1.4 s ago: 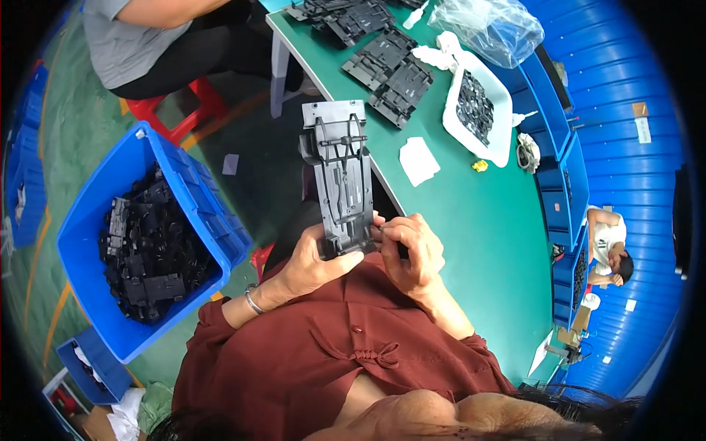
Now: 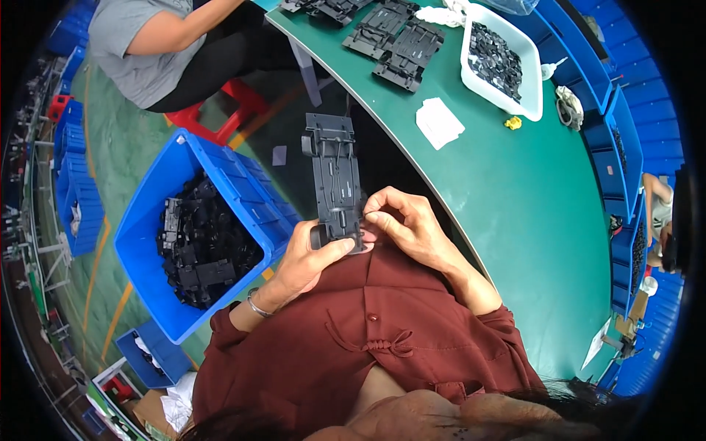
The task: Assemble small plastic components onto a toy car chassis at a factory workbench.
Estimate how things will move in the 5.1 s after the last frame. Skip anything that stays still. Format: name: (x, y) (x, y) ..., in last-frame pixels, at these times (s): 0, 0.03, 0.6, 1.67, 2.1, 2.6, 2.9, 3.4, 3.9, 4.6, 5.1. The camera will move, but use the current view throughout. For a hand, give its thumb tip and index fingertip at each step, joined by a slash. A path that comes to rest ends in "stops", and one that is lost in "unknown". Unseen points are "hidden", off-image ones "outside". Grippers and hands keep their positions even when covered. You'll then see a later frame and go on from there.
black plastic toy car chassis: (335, 183) (335, 184) (333, 183) (351, 179) (353, 181) stops
left hand: (350, 242)/(364, 220) (350, 242)/(363, 221) (350, 253)/(361, 220) (368, 260)/(379, 218) (368, 261)/(380, 220) (369, 262)/(379, 220) (369, 260)/(375, 222) (368, 257)/(374, 224) (368, 256)/(375, 223) (369, 253)/(378, 225) (370, 254)/(376, 230)
right hand: (372, 214)/(372, 214) (371, 215)/(372, 214) (375, 222)/(379, 220) (392, 227)/(395, 222) (393, 227)/(395, 221) (391, 220)/(395, 217) (391, 219)/(392, 215) (383, 220)/(389, 217) (381, 222)/(386, 219) (390, 223)/(389, 216) (392, 226)/(389, 218)

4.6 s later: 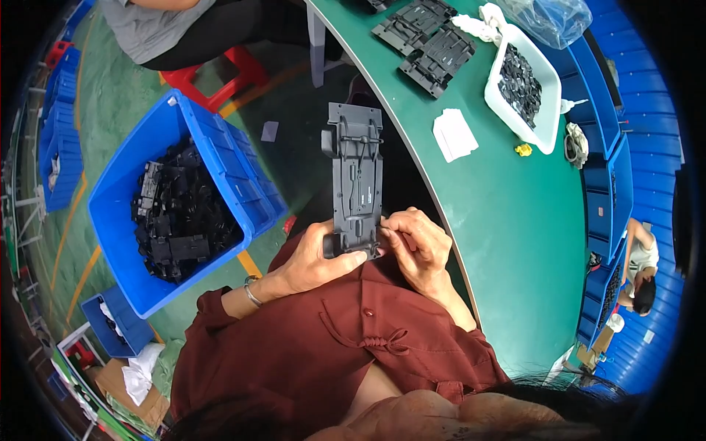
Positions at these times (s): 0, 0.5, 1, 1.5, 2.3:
left hand: (363, 256)/(376, 228) (364, 257)/(372, 232) (365, 261)/(370, 234) (361, 258)/(371, 233) (353, 246)/(368, 220)

